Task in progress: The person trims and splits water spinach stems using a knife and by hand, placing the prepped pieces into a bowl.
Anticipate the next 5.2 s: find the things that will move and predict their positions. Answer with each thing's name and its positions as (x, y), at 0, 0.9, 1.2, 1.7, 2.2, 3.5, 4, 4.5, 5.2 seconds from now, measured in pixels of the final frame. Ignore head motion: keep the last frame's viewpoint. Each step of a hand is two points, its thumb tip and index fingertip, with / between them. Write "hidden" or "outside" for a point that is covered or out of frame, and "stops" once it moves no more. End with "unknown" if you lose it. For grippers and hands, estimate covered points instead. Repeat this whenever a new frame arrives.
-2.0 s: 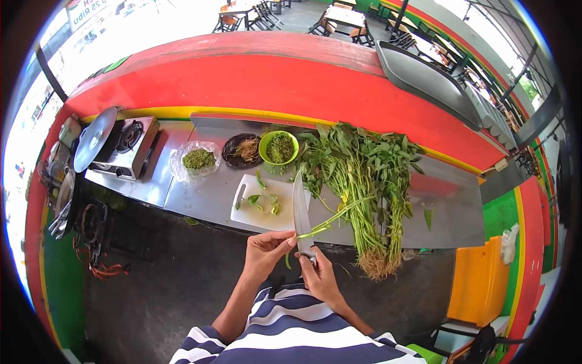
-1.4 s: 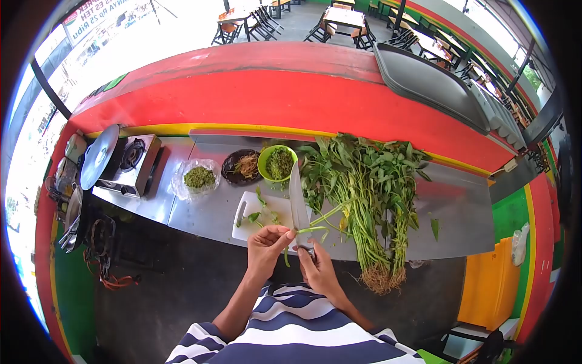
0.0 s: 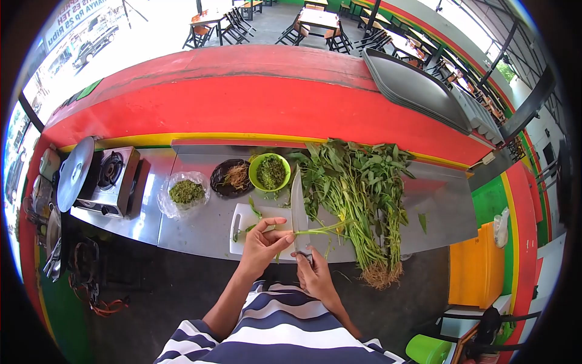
kitchen knife: (299, 214) (301, 213) (299, 210) (299, 213) (298, 220) (294, 233) (292, 234) (289, 237) (288, 240)
thin split water spinach stem: (307, 231) (309, 235) (310, 238) (310, 240) (310, 246) (291, 234) (289, 232) (289, 226) (288, 222)
left hand: (289, 236)/(283, 221) (294, 239)/(294, 240) (297, 242)/(298, 243) (295, 245)/(297, 245) (295, 253)/(296, 254) (288, 236)/(288, 238) (283, 234)/(284, 230) (284, 230)/(278, 220) (283, 228)/(281, 220)
right hand: (298, 257)/(293, 257) (299, 253)/(294, 252) (300, 253)/(297, 253) (302, 252)/(298, 254) (302, 257)/(299, 259) (297, 265)/(292, 269) (297, 267)/(292, 270) (295, 271)/(290, 273) (294, 272)/(291, 275)

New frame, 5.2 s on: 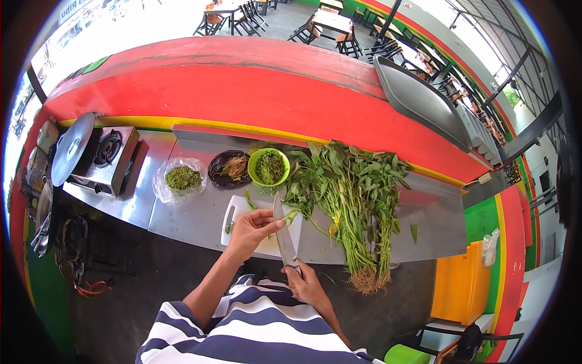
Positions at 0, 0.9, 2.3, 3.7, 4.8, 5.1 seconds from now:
kitchen knife: (284, 236) (286, 236) (287, 233) (289, 231) (289, 252) (289, 246)
thin split water spinach stem: (286, 217) (290, 218) (286, 227) (289, 217) (246, 217) (238, 217)
left hand: (281, 223)/(279, 215) (280, 222)/(281, 213) (276, 227)/(280, 230) (286, 217)/(281, 217) (213, 229)/(208, 227) (246, 234)/(241, 228)
right hand: (288, 269)/(283, 272) (291, 269)/(286, 272) (290, 267)/(286, 269) (292, 261)/(288, 265) (294, 267)/(301, 267) (289, 264)/(295, 266)

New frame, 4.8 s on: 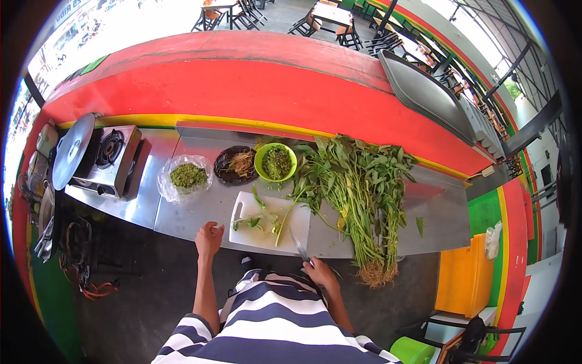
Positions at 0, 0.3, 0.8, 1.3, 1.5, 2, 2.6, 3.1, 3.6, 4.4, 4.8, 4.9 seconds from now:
kitchen knife: (299, 248) (299, 242) (305, 255) (312, 245) (311, 244) (313, 238) (338, 225) (333, 232) (334, 233) (337, 231) (343, 228) (345, 227)
long water spinach stem: (286, 218) (286, 218) (286, 212) (272, 227) (263, 229) (272, 215) (296, 237) (317, 232) (325, 238) (332, 233) (341, 237) (342, 235)
left hand: (222, 227)/(216, 225) (255, 231)/(250, 225) (277, 240)/(276, 238) (243, 248)/(245, 247) (235, 247)/(239, 243) (259, 228)/(266, 222) (301, 213)/(307, 209) (317, 233)/(324, 226) (322, 240)/(328, 233) (331, 235)/(337, 229) (340, 240)/(346, 235) (342, 238)/(346, 234)
right hand: (304, 262)/(311, 263) (300, 260)/(305, 261) (299, 273)/(304, 279) (307, 263)/(312, 268) (307, 262)/(312, 268) (308, 258)/(312, 261) (325, 255)/(322, 253) (322, 271)/(321, 262) (327, 271)/(326, 261) (331, 270)/(330, 264) (334, 269)/(335, 264) (335, 268)/(337, 264)

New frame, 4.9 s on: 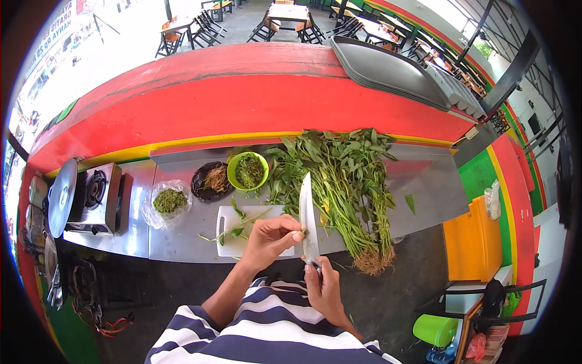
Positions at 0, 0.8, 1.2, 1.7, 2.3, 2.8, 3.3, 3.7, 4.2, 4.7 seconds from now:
kitchen knife: (308, 224) (301, 222) (282, 226) (261, 224) (210, 238) (199, 237) (200, 237) (207, 238) (199, 234) (193, 244)
long water spinach stem: (303, 234) (293, 233) (272, 239) (244, 238) (197, 240) (182, 250) (189, 245) (196, 236) (185, 239) (182, 248)
left hand: (301, 237)/(304, 232) (288, 236)/(294, 234) (274, 232)/(279, 235) (244, 242)/(249, 243) (195, 243)/(202, 243) (180, 255)/(188, 251) (188, 249)/(193, 247) (194, 240)/(199, 238) (184, 248)/(190, 243) (179, 251)/(185, 251)
right hand: (305, 268)/(308, 263) (302, 267)/(300, 263) (287, 271)/(286, 266) (263, 272)/(265, 270) (219, 278)/(221, 275) (210, 277)/(210, 275) (211, 275)/(211, 273) (215, 274)/(217, 272) (207, 272)/(207, 270) (203, 281)/(204, 279)

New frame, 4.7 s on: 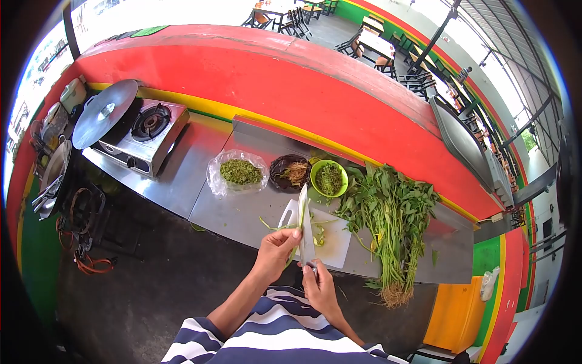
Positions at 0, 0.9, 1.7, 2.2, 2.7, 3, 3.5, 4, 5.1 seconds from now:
kitchen knife: (306, 230) (299, 228) (293, 231) (293, 228) (296, 223) (301, 221) (300, 235) (299, 232) (296, 233)
long water spinach stem: (299, 231) (295, 232) (285, 226) (286, 226) (297, 229) (299, 231) (295, 226) (303, 240) (299, 239)
left hand: (295, 233)/(301, 234) (293, 237)/(299, 240) (282, 225)/(290, 225) (281, 232)/(289, 233) (294, 237)/(297, 239) (293, 240)/(299, 239) (295, 232)/(299, 233) (296, 243)/(299, 244) (294, 250)/(297, 253)
right hand: (306, 270)/(300, 268) (298, 269)/(294, 267) (295, 270)/(291, 269) (294, 269)/(291, 265) (297, 264)/(293, 261) (300, 262)/(296, 261) (302, 274)/(298, 270) stops

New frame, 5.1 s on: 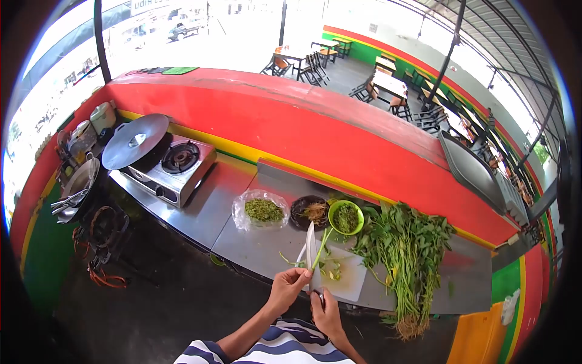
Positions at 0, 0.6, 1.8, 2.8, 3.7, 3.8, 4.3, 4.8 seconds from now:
kitchen knife: (312, 259) (308, 264) (304, 268) (309, 263) (298, 246) stops
long water spinach stem: (315, 264) (303, 266) (301, 282) (305, 263) (309, 262) (308, 260) stops
left hand: (310, 273)/(313, 277) (298, 274)/(305, 272) (300, 287)/(304, 287) (305, 270)/(306, 269) (305, 271)/(306, 271) (303, 269)/(306, 268) (302, 267)/(302, 269) (299, 268)/(298, 271)
right hand: (312, 295)/(309, 296) (306, 301)/(303, 301) (305, 301)/(302, 301) (311, 296)/(306, 298) (302, 282)/(299, 285) (302, 281)/(299, 283) (303, 276)/(301, 280) (301, 281)/(300, 284)

